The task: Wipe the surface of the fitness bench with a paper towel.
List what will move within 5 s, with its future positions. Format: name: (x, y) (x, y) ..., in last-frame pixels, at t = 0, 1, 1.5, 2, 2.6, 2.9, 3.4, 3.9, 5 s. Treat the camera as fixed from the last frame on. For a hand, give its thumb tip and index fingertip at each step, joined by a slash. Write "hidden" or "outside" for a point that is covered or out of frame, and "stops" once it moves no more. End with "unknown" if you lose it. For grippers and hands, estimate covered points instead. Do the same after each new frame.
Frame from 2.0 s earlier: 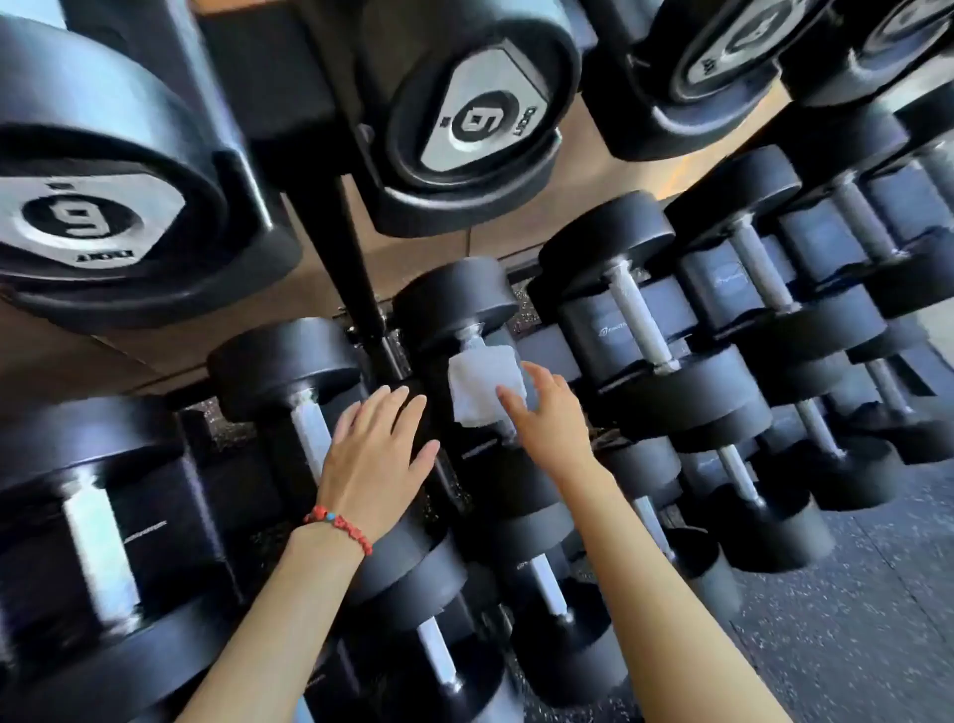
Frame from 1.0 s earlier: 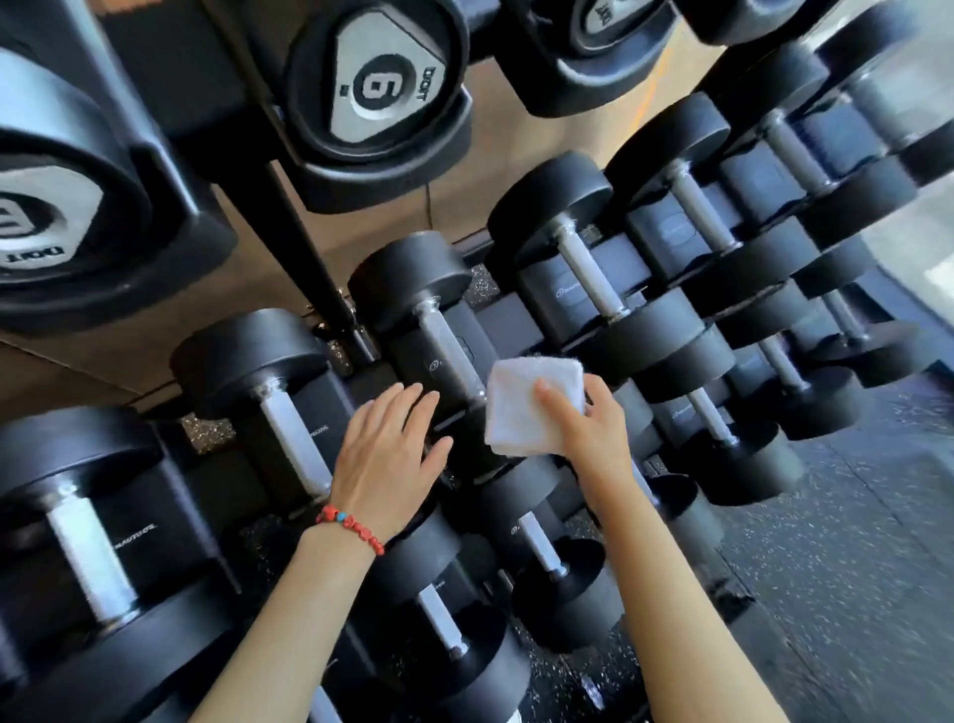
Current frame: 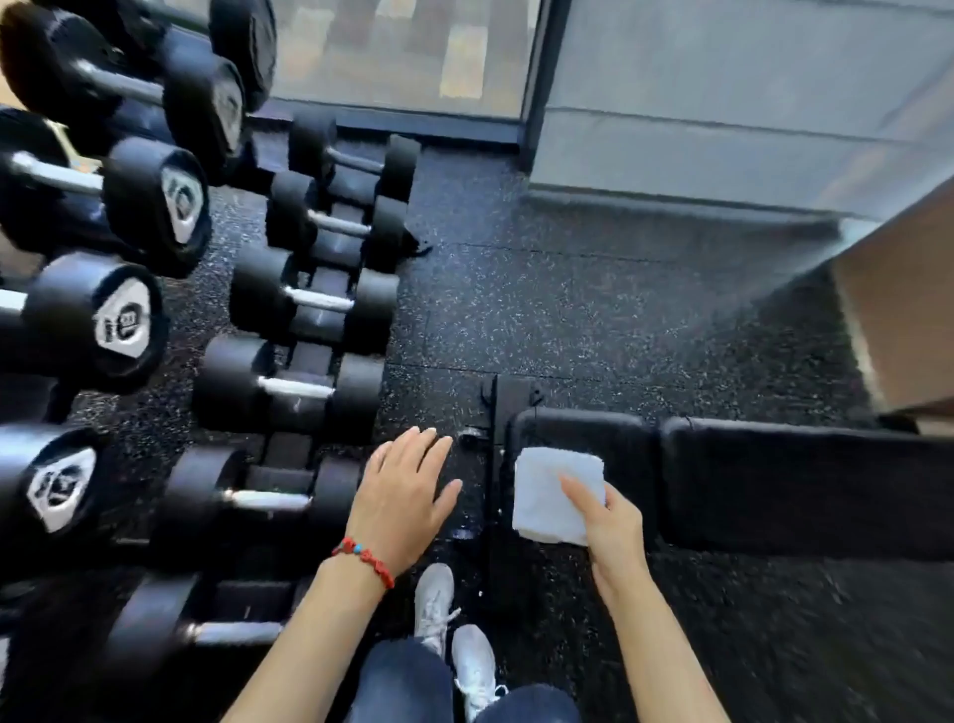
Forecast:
folded white paper towel: (558, 495) (571, 494) (567, 475) (577, 512) (618, 497) (623, 451) (636, 502) (642, 484) (682, 444)
left hand: (453, 480)/(438, 454) (527, 482)/(517, 463) (527, 479)/(524, 452) (537, 476)/(534, 450) (556, 468)/(549, 441) (582, 474)/(577, 446) (600, 484)/(594, 456) (602, 494)/(594, 467) (634, 488)/(625, 461)
right hand: (560, 479)/(557, 481) (574, 482)/(592, 468) (562, 461)/(589, 453) (574, 499)/(599, 493) (614, 486)/(641, 479) (621, 438)/(647, 431) (636, 490)/(656, 482) (639, 473)/(660, 462) (677, 436)/(700, 425)

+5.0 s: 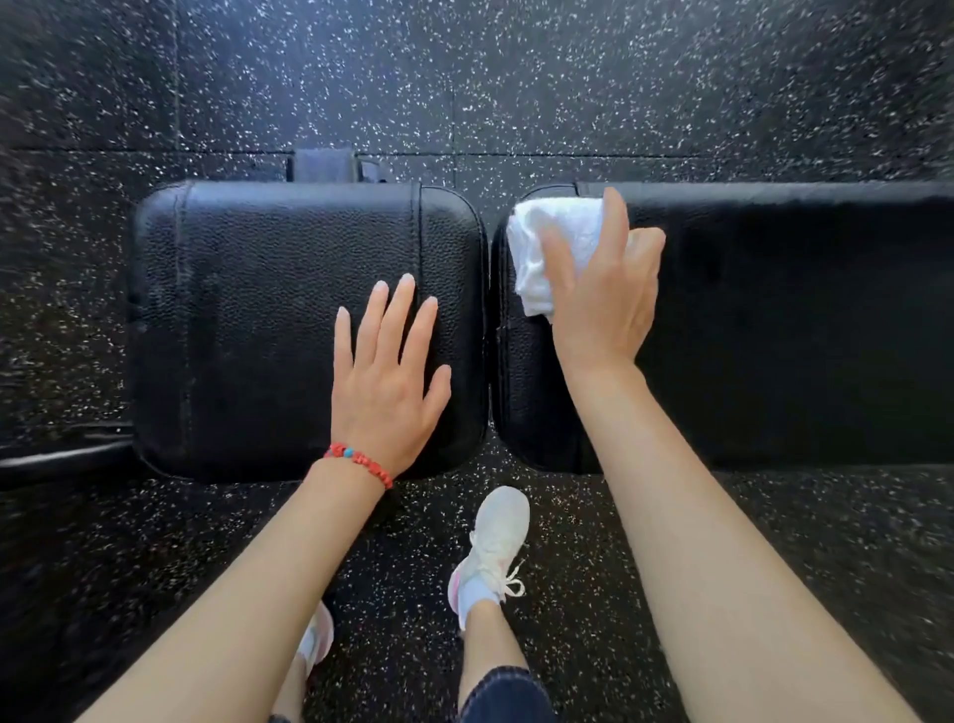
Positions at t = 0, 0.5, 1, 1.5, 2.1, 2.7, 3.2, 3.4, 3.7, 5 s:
folded white paper towel: (556, 250) (621, 331) (656, 388) (719, 377) (756, 251) (841, 226) (893, 361) (927, 240) outside outside
left hand: (437, 359)/(422, 299) (529, 340)/(514, 284) (542, 330)/(531, 272) (616, 333)/(617, 270) (640, 327)/(626, 265) (726, 330)/(721, 267) (813, 334)/(804, 273) (810, 329)/(809, 270) (818, 331)/(806, 274) outside
right hand: (541, 230)/(608, 197) (613, 302)/(672, 270) (652, 368)/(705, 340) (722, 358)/(774, 338) (768, 230)/(825, 213) (856, 199)/(913, 184) (910, 337)/(948, 324) (951, 213)/outside outside outside

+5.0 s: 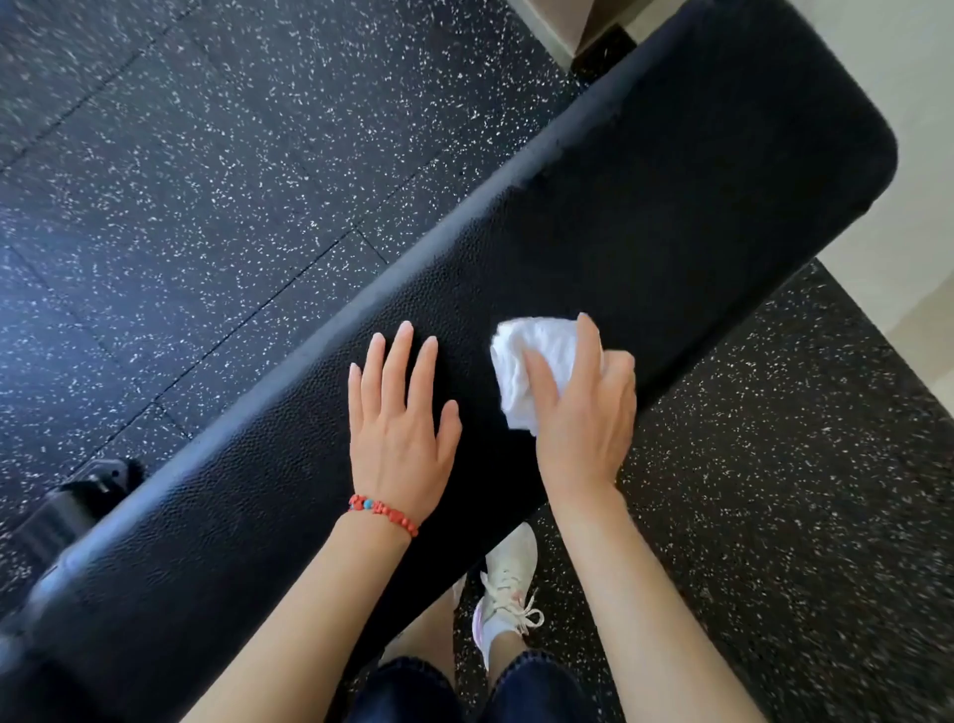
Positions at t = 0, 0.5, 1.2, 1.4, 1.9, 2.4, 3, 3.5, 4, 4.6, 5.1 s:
folded white paper towel: (538, 370) (663, 298) (765, 266) (733, 298) (692, 279) (689, 141) (574, 178) (649, 67) (715, 55) (807, 103) (910, 234)
left hand: (446, 394)/(423, 338) (496, 366)/(487, 310) (601, 315)/(597, 257) (602, 312)/(598, 254) (595, 302)/(578, 243) (547, 279)/(513, 230) (505, 292)/(467, 246) (567, 232)/(533, 180) (631, 188)/(590, 143) (715, 170)/(670, 121) (746, 238)/(720, 179)
right hand: (529, 353)/(583, 318) (670, 275)/(731, 264) (778, 251)/(824, 249) (742, 276)/(786, 268) (691, 259)/(725, 225) (682, 125)/(726, 82) (569, 157)/(602, 117) (649, 36)/outside (715, 26)/outside (806, 91)/(835, 38) (926, 198)/(938, 183)

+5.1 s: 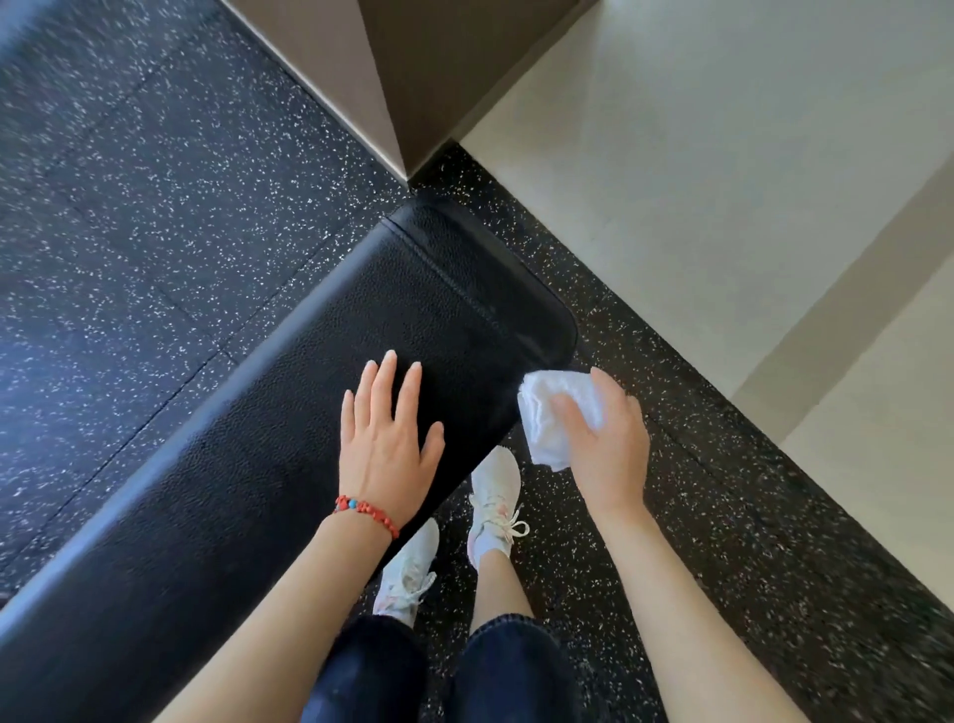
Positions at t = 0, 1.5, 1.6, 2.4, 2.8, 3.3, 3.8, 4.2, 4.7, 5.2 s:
folded white paper towel: (562, 416) outside outside outside outside outside outside outside outside outside
left hand: (432, 426)/(412, 373) outside outside outside outside outside outside outside outside outside
right hand: (560, 392)/(591, 364) outside outside outside outside outside outside outside outside outside

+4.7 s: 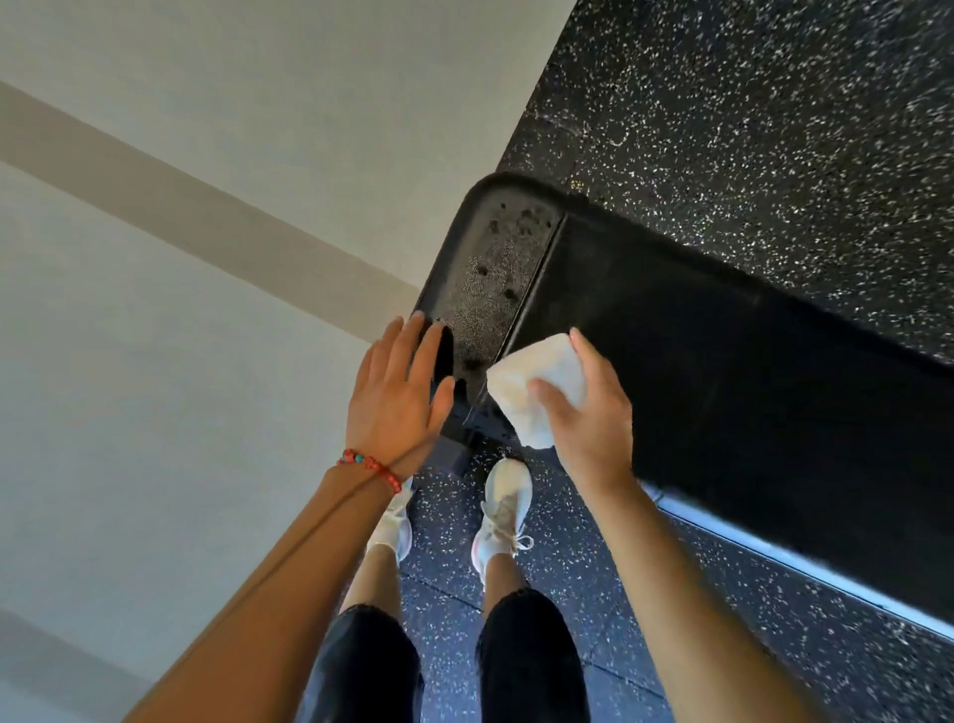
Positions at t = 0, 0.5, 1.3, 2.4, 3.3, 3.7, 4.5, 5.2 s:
folded white paper towel: (537, 386) (524, 330) (515, 225) (549, 382) (623, 320) (660, 389) (652, 462) (663, 455)
left hand: (449, 372)/(433, 331) (441, 372)/(428, 322) (424, 373)/(425, 322) (485, 344)/(488, 294) (491, 345)/(488, 297) (486, 355)/(486, 305) (508, 392)/(519, 344) (601, 396)/(610, 346)
right hand: (532, 377)/(571, 330) (516, 306)/(566, 278) (512, 194)/(574, 174) (551, 360)/(602, 353) (626, 301)/(665, 291) (671, 371)/(708, 370) (665, 443)/(700, 447) (675, 434)/(706, 428)

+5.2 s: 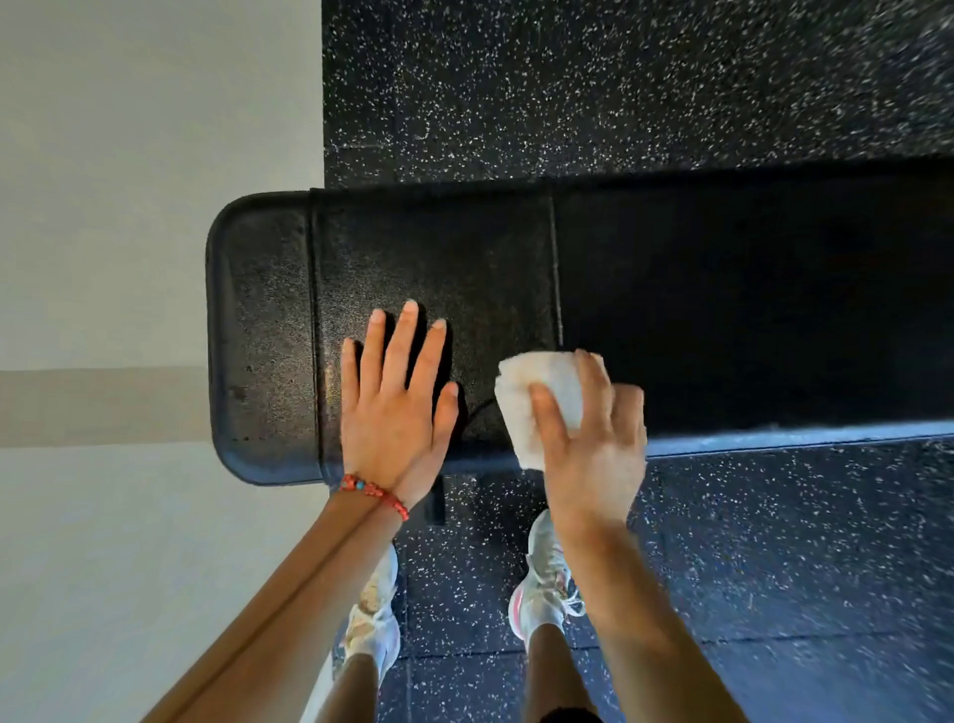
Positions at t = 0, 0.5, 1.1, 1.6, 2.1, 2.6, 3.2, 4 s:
folded white paper towel: (544, 404) (591, 242) (608, 232) (650, 390) (710, 385) (718, 236) (787, 215) (877, 216)
left hand: (444, 376)/(431, 320) (482, 353)/(468, 300) (545, 346)/(515, 293) (571, 374)/(547, 321) (608, 356)/(581, 304) (632, 348)/(601, 299) (702, 343)/(672, 292) (784, 338)/(744, 294)
right hand: (539, 376)/(576, 352) (587, 219)/(627, 194) (609, 204)/(639, 189) (652, 362)/(679, 343) (714, 356)/(744, 333) (724, 210)/(758, 182) (801, 184)/(831, 161) (894, 189)/(919, 163)

